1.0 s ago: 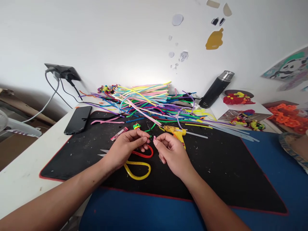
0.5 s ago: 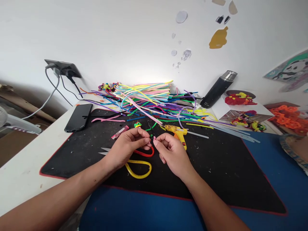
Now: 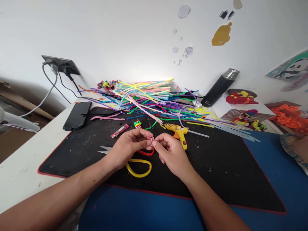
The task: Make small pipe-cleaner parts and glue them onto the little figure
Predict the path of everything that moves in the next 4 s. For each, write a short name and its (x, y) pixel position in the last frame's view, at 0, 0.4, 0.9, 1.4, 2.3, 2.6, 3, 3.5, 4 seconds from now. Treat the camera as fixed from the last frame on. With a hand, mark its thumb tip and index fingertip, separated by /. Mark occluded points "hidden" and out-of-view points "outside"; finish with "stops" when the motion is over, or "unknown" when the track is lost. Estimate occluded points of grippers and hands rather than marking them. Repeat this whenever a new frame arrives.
left hand: (155, 143)/(152, 138) (156, 139)/(153, 136) (153, 138)/(150, 135) (153, 138)/(150, 135) (152, 139)/(150, 136) stops

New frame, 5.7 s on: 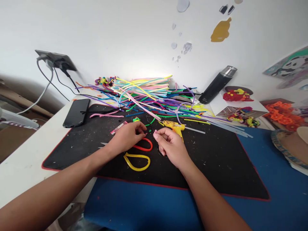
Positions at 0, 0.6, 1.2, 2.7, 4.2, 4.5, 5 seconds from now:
pink lighter: (117, 128) (117, 128) (117, 128) (117, 128) (154, 122) (160, 123) (154, 126)
small pink pipe-cleaner piece: (155, 132) (154, 133) (153, 133) (109, 111) (145, 108) (150, 117) (146, 121)
left hand: (145, 134)/(146, 132) (144, 133)/(145, 134) (153, 140)/(152, 144) (110, 109)/(110, 118) (145, 110)/(141, 116) (150, 119)/(146, 123) (143, 124)/(140, 126)
right hand: (154, 133)/(155, 138) (153, 134)/(154, 139) (152, 135)/(153, 140) (131, 138)/(129, 137) (147, 120)/(150, 126) (162, 113)/(153, 129) (151, 123)/(153, 132)

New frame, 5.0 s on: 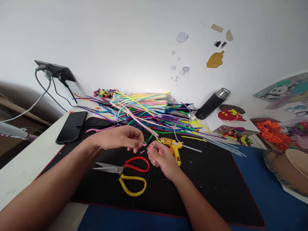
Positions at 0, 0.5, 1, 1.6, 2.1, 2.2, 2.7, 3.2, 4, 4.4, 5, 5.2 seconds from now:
pink lighter: (153, 149) (149, 157) (148, 157) (148, 158) (148, 158) (148, 158) (150, 156) (153, 154) (156, 147) (156, 146) (159, 143) (160, 142)
small pink pipe-cleaner piece: (145, 144) (143, 152) (142, 154) (142, 154) (143, 154) (143, 153) (143, 150) (145, 148) (146, 149) (147, 146) (150, 144) (151, 143)
left hand: (142, 149)/(138, 150) (136, 157)/(137, 156) (135, 159)/(136, 158) (134, 159)/(136, 159) (136, 159)/(137, 159) (136, 158)/(137, 157) (138, 152)/(138, 153) (141, 152)/(139, 152) (142, 152)/(139, 152) (144, 150)/(140, 150) (150, 147)/(146, 149) (154, 146)/(148, 148)
right hand: (149, 147)/(151, 154) (141, 157)/(150, 165) (142, 158)/(149, 165) (143, 159)/(148, 165) (142, 159)/(148, 166) (142, 158)/(148, 166) (142, 156)/(150, 164) (143, 153)/(150, 160) (149, 144)/(153, 156) (150, 143)/(152, 155) (153, 141)/(152, 150) (154, 141)/(154, 146)

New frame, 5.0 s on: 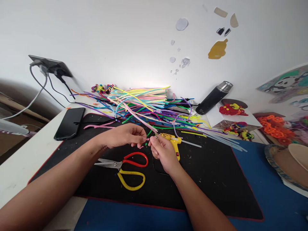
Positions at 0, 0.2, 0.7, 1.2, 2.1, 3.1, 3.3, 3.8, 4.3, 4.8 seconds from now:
pink lighter: (157, 138) (158, 138) (163, 137) (162, 138) (161, 137) (152, 162) (155, 159) (162, 155) stops
small pink pipe-cleaner piece: (148, 139) (149, 138) (152, 139) (152, 139) (152, 138) (140, 128) (139, 130) (120, 136) (106, 139) (101, 136)
left hand: (148, 143)/(144, 145) (152, 142)/(146, 143) (151, 142)/(150, 136) (153, 144)/(153, 140) (155, 141)/(153, 140) (141, 130)/(135, 131) (141, 131)/(135, 132) (122, 137)/(116, 141) (104, 142)/(101, 147) (99, 137)/(97, 143)
right hand: (151, 136)/(151, 146) (151, 137)/(152, 141) (155, 136)/(154, 140) (153, 136)/(155, 142) (153, 136)/(153, 141) (143, 162)/(142, 162) (151, 160)/(150, 157) (133, 178)/(132, 166) (127, 182)/(127, 169) (109, 188)/(121, 170)

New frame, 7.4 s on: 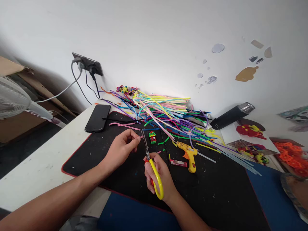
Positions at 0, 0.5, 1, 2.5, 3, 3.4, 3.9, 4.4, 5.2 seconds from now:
scissors with red and yellow handles: (148, 157) (148, 157) (149, 156) (128, 161) stops
small pink pipe-cleaner piece: (141, 137) (142, 137) (142, 137) (153, 167) (157, 168) (158, 170) stops
left hand: (142, 137)/(137, 142) (143, 138)/(137, 142) (143, 138)/(138, 143) (153, 167)/(147, 170) (161, 168)/(154, 170) (157, 154)/(158, 154) (158, 151)/(156, 152) (157, 154)/(153, 155) (156, 153)/(157, 156)
right hand: (144, 161)/(145, 161) (143, 161)/(145, 161) (145, 160)/(145, 161) (154, 167)/(153, 169) (156, 170)/(156, 175) (158, 173)/(158, 179) stops

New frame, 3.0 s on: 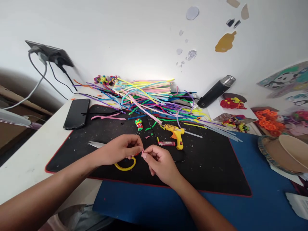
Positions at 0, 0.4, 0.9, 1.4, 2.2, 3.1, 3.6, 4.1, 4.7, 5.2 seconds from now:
small pink pipe-cleaner piece: (143, 151) (145, 153) (146, 153) (146, 153) (145, 154) (144, 155) (145, 154) (148, 151) (147, 146) (151, 145)
left hand: (146, 150)/(140, 153) (144, 139)/(145, 139) (146, 137)/(144, 138) (145, 139)/(141, 141) (143, 139)/(145, 141) (144, 138)/(147, 141) (145, 141)/(145, 143) (146, 144)/(147, 146) (147, 143)/(146, 146) (150, 141)/(150, 143)
right hand: (142, 153)/(144, 158) (145, 156)/(146, 161) (145, 156)/(146, 161) (146, 157)/(146, 161) (145, 157)/(145, 162) (144, 158)/(145, 163) (145, 157)/(146, 162) (147, 153)/(148, 158) (148, 155)/(147, 161) (146, 159)/(145, 164)

